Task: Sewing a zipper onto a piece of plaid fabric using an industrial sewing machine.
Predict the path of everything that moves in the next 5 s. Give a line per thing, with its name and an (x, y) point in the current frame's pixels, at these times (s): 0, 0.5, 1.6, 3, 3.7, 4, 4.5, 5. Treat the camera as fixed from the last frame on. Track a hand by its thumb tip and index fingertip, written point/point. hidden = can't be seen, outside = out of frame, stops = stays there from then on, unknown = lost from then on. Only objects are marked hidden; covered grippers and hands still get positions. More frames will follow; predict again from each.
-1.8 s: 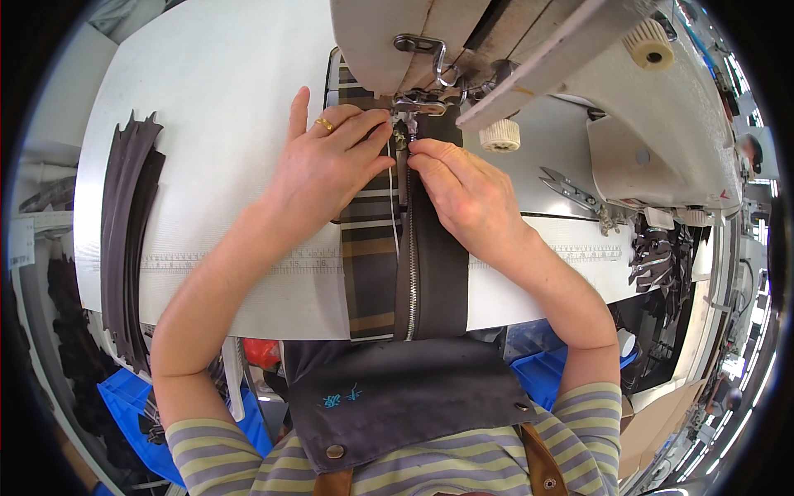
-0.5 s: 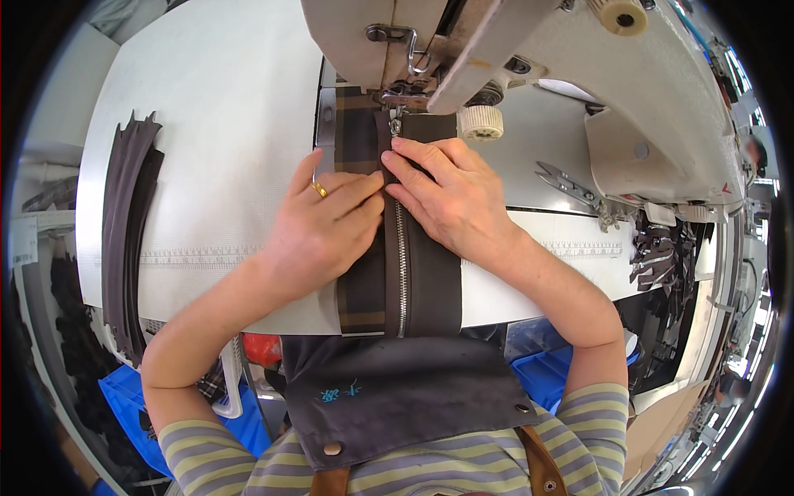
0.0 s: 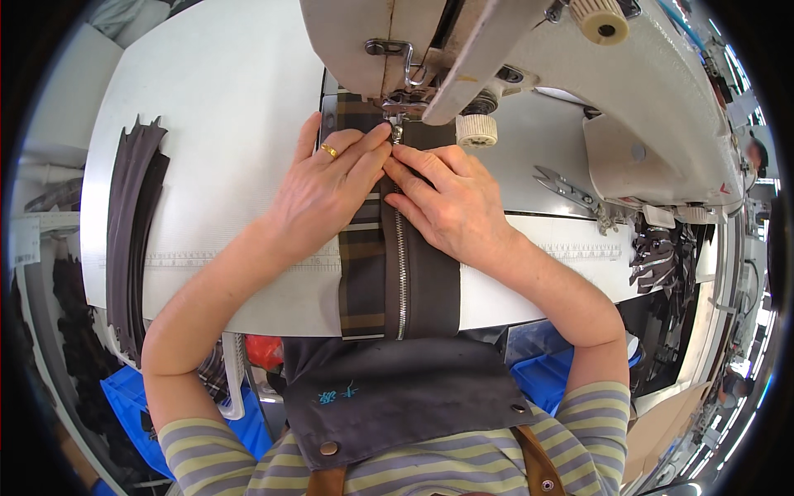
dark brown fabric strip: hidden hidden (279, 293) (347, 234) (346, 242) (354, 238) (349, 236) (342, 233)
left hand: (365, 177)/(380, 146) (381, 171)/(392, 139) (271, 354)/(291, 318) (347, 167)/(375, 140) (352, 186)/(384, 148) (352, 189)/(386, 148) (348, 178)/(385, 139) (348, 177)/(386, 140)
right hand: (393, 202)/(391, 165) (406, 194)/(398, 157) (397, 188)/(392, 158) (403, 192)/(399, 167) (401, 196)/(402, 169) (399, 200)/(419, 123) (395, 201)/(410, 123) (733, 173)/(756, 166)

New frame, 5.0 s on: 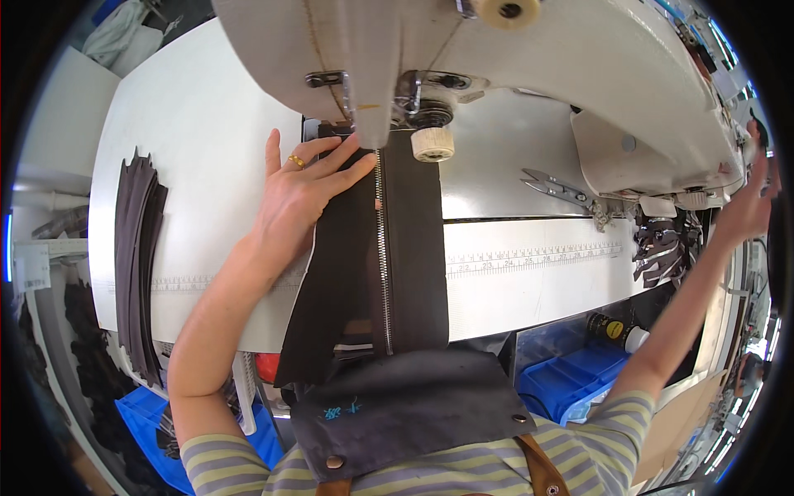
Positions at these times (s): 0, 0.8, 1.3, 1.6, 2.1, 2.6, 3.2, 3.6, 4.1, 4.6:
left hand: (338, 196)/(371, 158) (333, 192)/(360, 157) (336, 189)/(372, 156) (331, 189)/(372, 155) (325, 190)/(371, 156) (335, 196)/(374, 171) (326, 196)/(373, 168) (327, 176)/(372, 151) (333, 178)/(364, 157) (336, 180)/(366, 155)
right hand: (733, 155)/(756, 144) (734, 205)/(733, 184) (394, 133)/(403, 135) (408, 139)/(414, 131) (389, 145)/(397, 132) (384, 148)/(386, 138) (391, 147)/(395, 132) (391, 136)/(408, 130) (429, 160)/(383, 130) (430, 163)/(402, 146)

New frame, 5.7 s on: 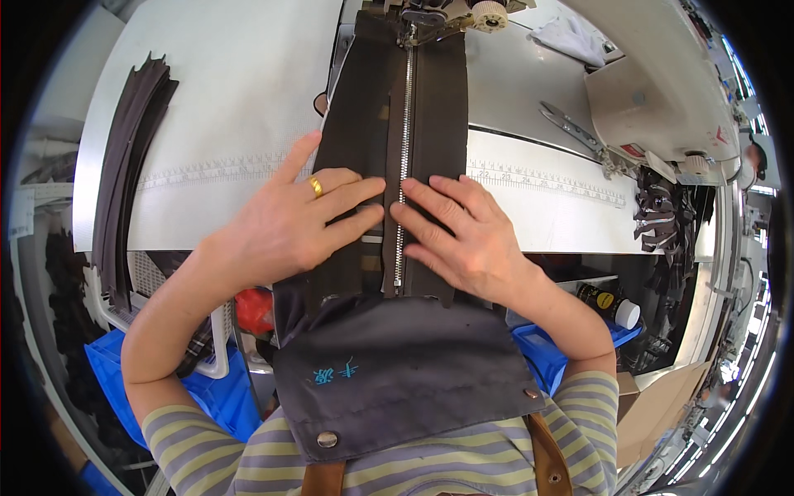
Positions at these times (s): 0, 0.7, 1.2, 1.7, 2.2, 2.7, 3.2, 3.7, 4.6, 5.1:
plaid fabric panel with metal zipper: (406, 155) (408, 157) (407, 155) (409, 150) (411, 142) (411, 110) (404, 114) (406, 102) (387, 107) (378, 79)
dark brown fabric strip: (354, 146) (373, 148) (371, 130) (373, 146) (378, 147) (382, 99) (378, 50) (373, 38) (366, 51) (372, 59)
left hand: (329, 226)/(366, 210) (355, 220)/(379, 197) (346, 177)/(374, 156) (391, 108)/(395, 71) (391, 123)/(401, 72) (389, 119)/(401, 74) (384, 111)/(396, 72) (383, 94)/(396, 63) (391, 55)/(392, 49) (387, 52)/(393, 51)
right hand: (416, 246)/(402, 209) (410, 265)/(400, 225) (414, 264)/(397, 221) (416, 258)/(399, 222) (413, 263)/(401, 222) (438, 205)/(407, 171) (437, 139)/(407, 110) (452, 81)/(438, 62) (421, 84)/(425, 71) (390, 89)/(389, 78)

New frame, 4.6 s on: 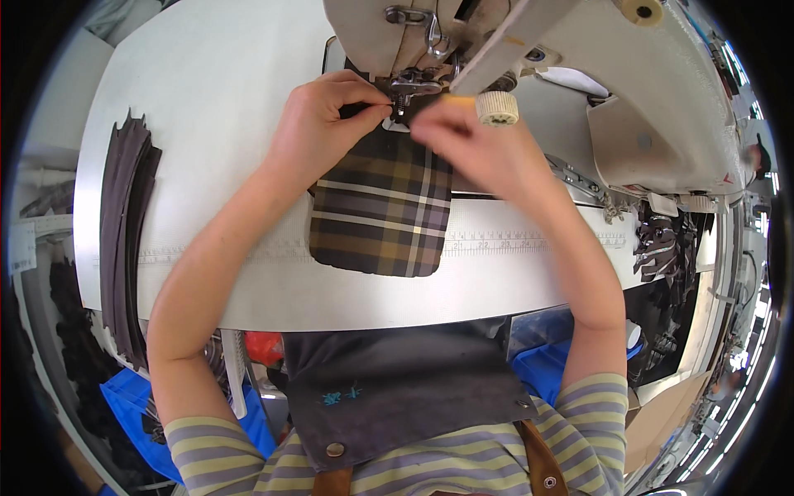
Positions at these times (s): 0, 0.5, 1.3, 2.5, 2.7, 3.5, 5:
plaid fabric panel with metal zipper: (385, 174) (372, 151) (394, 179) (399, 167) (397, 162) (407, 157) (399, 154)
dark brown fabric strip: (357, 109) (365, 119) (366, 104) (367, 76) (363, 76) (378, 72) (364, 83)
left hand: (385, 112)/(386, 104) (380, 109)/(387, 106) (384, 105)/(386, 103) (366, 119)/(388, 113) (366, 116)/(386, 111) (369, 113)/(396, 108) (354, 117)/(374, 114)
right hand: (419, 147)/(424, 128) (387, 175)/(384, 161) (368, 234)/(361, 146) (446, 144)/(406, 121) (441, 142)/(407, 120) unknown

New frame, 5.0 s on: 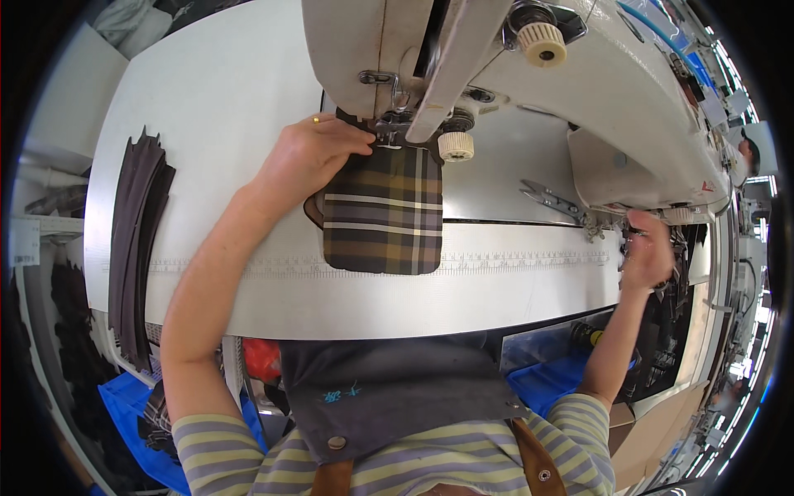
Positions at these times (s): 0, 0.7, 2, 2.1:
plaid fabric panel with metal zipper: (385, 184) (322, 176) (345, 241) (344, 243)
dark brown fabric strip: (354, 119) (244, 179) (321, 256) (319, 259)
metal thread snips: (553, 201) (566, 188) (504, 194) (501, 190)
left hand: (345, 150)/(363, 147) (333, 217)/(340, 209) (297, 210)/(272, 190) (295, 208)/(261, 182)
right hand: (633, 229)/(634, 215) (556, 190)/(567, 178) (505, 187)/(511, 167) (506, 184)/(511, 164)

